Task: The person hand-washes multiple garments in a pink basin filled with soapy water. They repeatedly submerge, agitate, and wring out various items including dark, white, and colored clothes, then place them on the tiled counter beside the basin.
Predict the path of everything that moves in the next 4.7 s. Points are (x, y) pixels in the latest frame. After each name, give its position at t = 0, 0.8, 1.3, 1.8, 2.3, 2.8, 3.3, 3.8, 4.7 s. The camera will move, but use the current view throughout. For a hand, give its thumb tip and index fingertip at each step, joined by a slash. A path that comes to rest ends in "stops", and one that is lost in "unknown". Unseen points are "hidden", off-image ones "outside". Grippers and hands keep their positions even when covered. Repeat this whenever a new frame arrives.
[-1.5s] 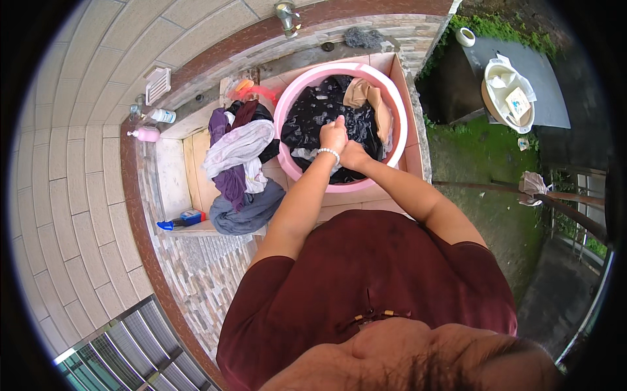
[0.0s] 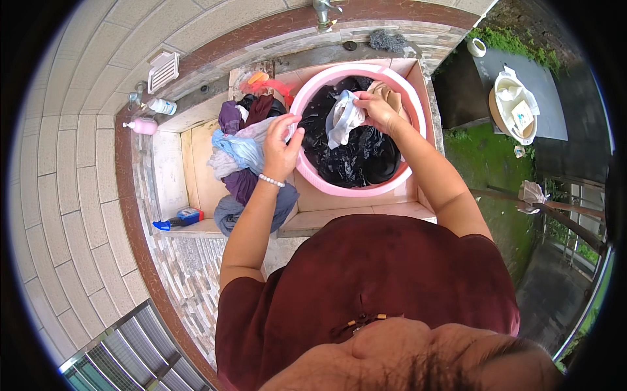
small white garment: (344, 117) (343, 119) (338, 120) (336, 121) (340, 126) (341, 104) (348, 140) (339, 132) (322, 116)
left hand: (301, 131)/(297, 118) (321, 109)/(337, 111) (332, 122)/(331, 118) (318, 121)/(333, 117) (340, 147)/(341, 132) (328, 110)/(336, 100) (347, 128)/(354, 117) (354, 110)/(353, 135) (306, 116)/(295, 120)
right hand: (356, 101)/(350, 100) (317, 136)/(321, 139) (347, 115)/(352, 114) (306, 137)/(316, 135) (352, 127)/(356, 121) (347, 103)/(350, 101) (336, 147)/(331, 147) (341, 164)/(347, 164) (332, 115)/(328, 113)

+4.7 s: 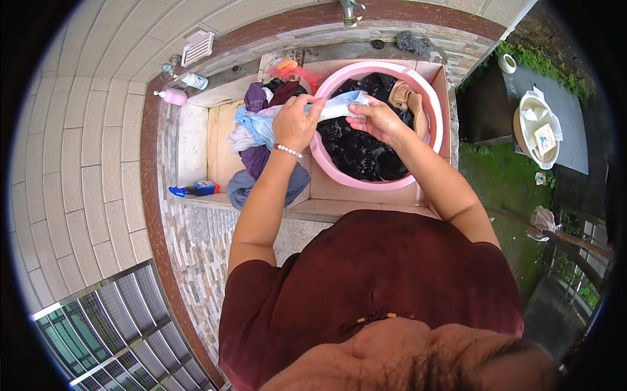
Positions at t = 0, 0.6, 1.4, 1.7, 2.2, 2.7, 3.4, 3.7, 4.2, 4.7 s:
small white garment: (339, 105) (262, 119) stops
black garment with white strip: hidden (370, 135) (374, 92) (365, 122) (359, 130) (357, 122) (349, 124) (346, 125) (370, 127) (378, 117)
left hand: (324, 102)/(314, 105) (256, 128)/(236, 113) (356, 99)/(356, 95) (365, 139)/(362, 124) (347, 110)/(364, 112) (353, 112)/(362, 117) (343, 106)/(362, 111) (347, 104)/(361, 107) (364, 141)/(362, 128) (367, 140)/(362, 127)
right hand: (349, 105)/(347, 103) (374, 145)/(376, 132) (382, 93)/(387, 70) (378, 136)/(379, 112) (365, 121)/(360, 113) (364, 109)/(373, 104) (354, 132)/(350, 123) (348, 123)/(356, 115) (381, 123)/(386, 116) (381, 95)/(383, 98)

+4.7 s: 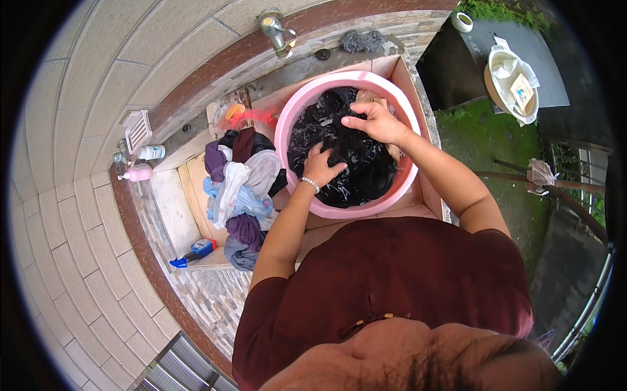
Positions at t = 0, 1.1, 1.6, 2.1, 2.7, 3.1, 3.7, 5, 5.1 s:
black garment with white strip: (348, 139) (354, 115) (386, 114) (359, 149) (350, 158) (356, 157) (356, 182) (363, 153) (364, 154)
left hand: (343, 162)/(333, 149) (265, 151)/(267, 146) (273, 169)/(273, 140) (299, 145)/(302, 137) (323, 176)/(309, 148) (296, 163)/(291, 155) (355, 181)/(351, 156) (349, 156)/(346, 139) (340, 158)/(329, 137)
right hand: (344, 121)/(347, 121) (450, 54)/(437, 49) (523, 38)/(487, 10) (396, 131)/(374, 100) (371, 129)/(363, 128) (380, 112)/(380, 112) (360, 165)/(358, 167) (372, 157)/(363, 153) (376, 142)/(361, 141)

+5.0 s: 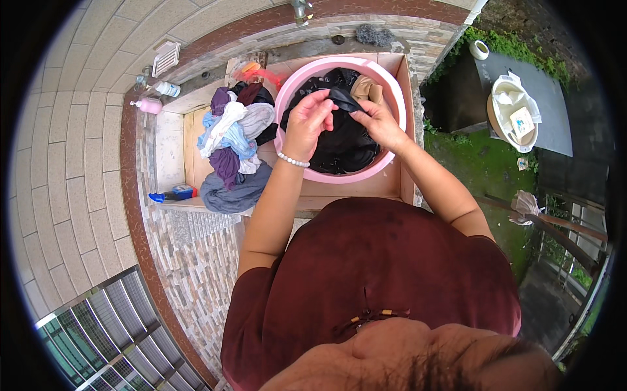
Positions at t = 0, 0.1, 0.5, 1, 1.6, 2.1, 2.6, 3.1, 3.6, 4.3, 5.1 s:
black garment with white strip: (342, 109) (343, 112) (334, 96) (329, 80) (326, 127) (316, 124) (336, 116) (329, 124) (336, 115) (340, 134) (289, 42)
left hand: (328, 106)/(330, 95) (323, 113)/(318, 96) (294, 115)/(307, 117) (332, 134)/(322, 115) (287, 126)/(298, 118) (281, 111)/(295, 108) (340, 132)/(322, 103) (311, 100)/(308, 90) (304, 118)/(316, 108) (328, 135)/(333, 133) (195, 12)/(214, 6)
right hand: (349, 116)/(343, 112) (353, 99)/(341, 97) (365, 52)/(354, 56) (356, 47)/(333, 49) (369, 105)/(377, 101) (348, 131)/(348, 110) (337, 106)/(333, 105) (353, 119)/(354, 102) (367, 99)/(373, 89) (350, 121)/(349, 113) outside

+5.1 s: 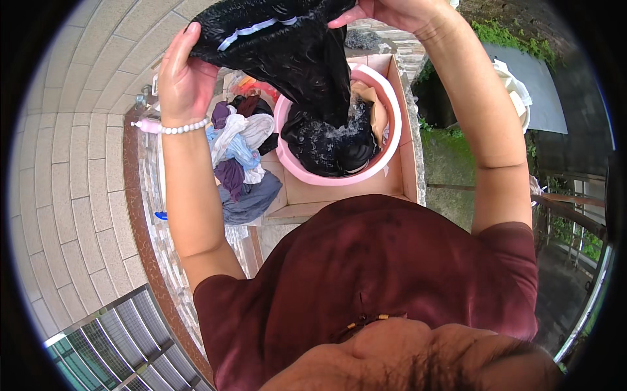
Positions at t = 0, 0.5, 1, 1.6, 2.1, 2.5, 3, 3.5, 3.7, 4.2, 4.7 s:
black garment with white strip: (284, 49) (323, 143) (336, 81) (339, 131) (349, 131) (337, 149) (334, 138) (323, 141) (320, 133) (268, 121) (238, 139)
left hand: (195, 27)/(212, 21) (318, 162)/(307, 145) (311, 108)/(297, 90) (323, 131)/(331, 115) (361, 161)/(373, 153) (340, 112)/(350, 114) (345, 97)/(344, 105) (335, 116)/(329, 123) (324, 113)/(321, 110) (227, 129)/(224, 123) (227, 132)/(203, 118)
right hand: outside (336, 134)/(333, 132) (382, 52)/(378, 42) (377, 124)/(350, 151) (353, 97)/(334, 109) (337, 134)/(329, 144) (327, 147)/(323, 143) (320, 158)/(327, 148) (317, 154)/(320, 139) (296, 122)/(291, 123) (288, 188)/(284, 179)

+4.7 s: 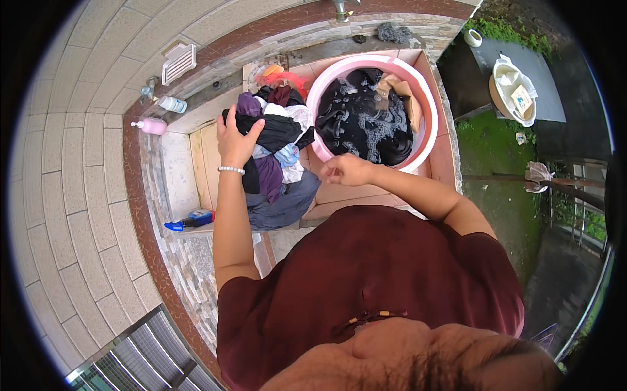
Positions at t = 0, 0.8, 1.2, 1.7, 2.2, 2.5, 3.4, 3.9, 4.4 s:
black garment with white strip: (266, 132) (269, 133) (267, 131) (256, 141) stops
beige bra: (402, 96) (402, 96) (399, 91) (399, 101) (359, 113) (359, 111) (364, 109) (353, 112) (365, 98)
left hand: (261, 122)/(229, 107) (272, 131)/(257, 109) (277, 145)/(263, 117) (407, 135)/(392, 107) (339, 115)/(348, 122) (342, 112)/(346, 114) (346, 108)/(345, 114) (329, 107)/(351, 111) (339, 96)/(358, 91)
right hand: (332, 183)/(325, 175) (380, 156)/(380, 139) (401, 119)/(416, 99) (389, 94)/(392, 84) (367, 115)/(376, 97) (371, 111)/(373, 100) (368, 97)/(376, 88) (367, 115)/(359, 105) (341, 120)/(345, 114)

